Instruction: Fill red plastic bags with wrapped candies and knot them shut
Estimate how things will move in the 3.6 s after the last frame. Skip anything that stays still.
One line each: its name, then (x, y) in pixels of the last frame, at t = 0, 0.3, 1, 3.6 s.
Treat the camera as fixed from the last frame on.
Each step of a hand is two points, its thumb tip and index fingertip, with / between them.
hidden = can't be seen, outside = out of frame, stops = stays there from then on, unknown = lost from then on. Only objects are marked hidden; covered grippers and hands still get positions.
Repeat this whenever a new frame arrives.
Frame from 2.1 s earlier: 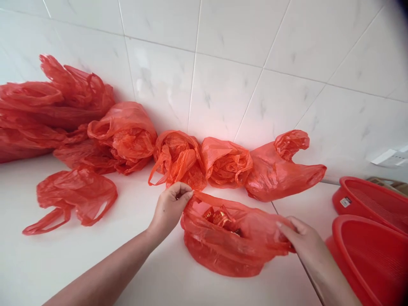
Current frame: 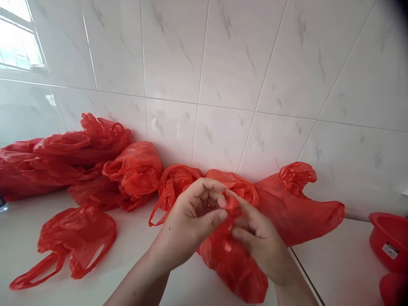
red plastic bag: (233, 259) (244, 266) (232, 262) (15, 254)
red plastic bag: (75, 240) (75, 240) (75, 240) (96, 240)
left hand: (229, 212)/(227, 193) (245, 239)/(248, 221) (231, 209)/(231, 216) (102, 270)/(113, 256)
right hand: (229, 222)/(226, 201) (242, 204)/(242, 225) (241, 222)/(232, 200) (219, 225)/(218, 227)

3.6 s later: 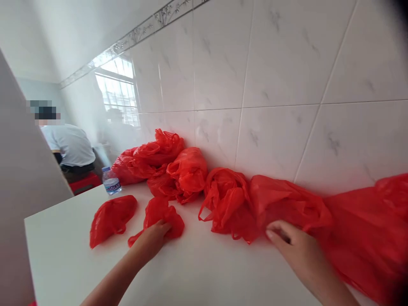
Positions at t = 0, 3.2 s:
red plastic bag: (163, 219) outside
left hand: (167, 243)/(173, 235) outside
right hand: (269, 235)/(268, 237) outside

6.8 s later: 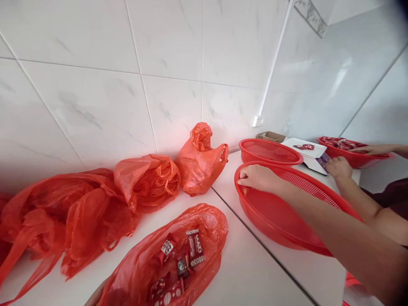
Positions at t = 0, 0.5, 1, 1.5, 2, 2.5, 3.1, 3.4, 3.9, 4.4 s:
red plastic bag: hidden hidden (171, 270) (170, 273) (160, 262) (98, 249) (114, 247) (110, 249) (115, 241) (157, 239)
bunch of wrapped candies: (178, 265) (178, 265) (178, 265) (178, 265) (176, 245) hidden hidden hidden hidden hidden
small red wrapped candy: (245, 190) (246, 194) (221, 180) (150, 278) hidden hidden hidden hidden hidden hidden
right hand: (237, 176)/(244, 180) (312, 152)/(306, 151) (215, 185)/(206, 177) (208, 215)/(210, 192) (211, 209)/(213, 192) (189, 178)/(192, 162) (198, 167)/(203, 160) (195, 166)/(198, 147) (191, 161)/(192, 165) (190, 160)/(191, 167)

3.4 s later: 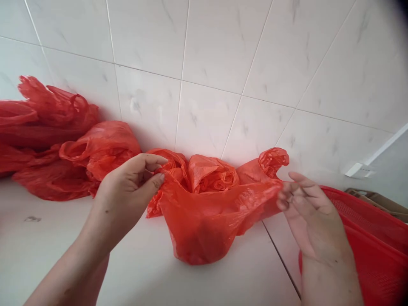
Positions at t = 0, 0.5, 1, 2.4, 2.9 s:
red plastic bag: (207, 221) (209, 217) (224, 236) (209, 251) (210, 251)
left hand: (165, 175)/(164, 163) (160, 166)/(155, 162) (183, 235)/(190, 207) unknown
right hand: (294, 194)/(295, 176) (281, 185)/(277, 188) (276, 183)/(273, 190) (210, 221)/(206, 206) (216, 208)/(212, 217)

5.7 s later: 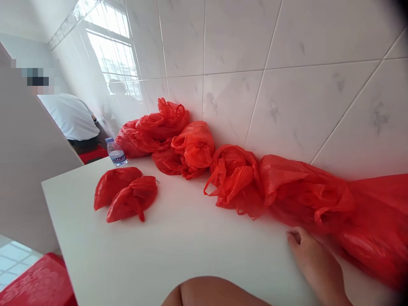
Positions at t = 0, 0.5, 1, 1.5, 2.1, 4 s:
red plastic bag: hidden hidden (303, 195) (368, 235) outside outside
right hand: (291, 234)/(291, 237) (293, 219)/(292, 217) (310, 197)/(308, 199) outside outside outside

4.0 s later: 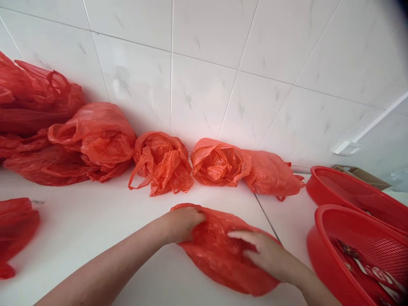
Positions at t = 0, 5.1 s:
red plastic bag: (226, 251) (239, 234)
red and white snack packet: (381, 277) (341, 244)
left hand: (188, 229)/(197, 227) (196, 221)/(199, 203)
right hand: (249, 252)/(232, 235) (311, 231)/(306, 223)

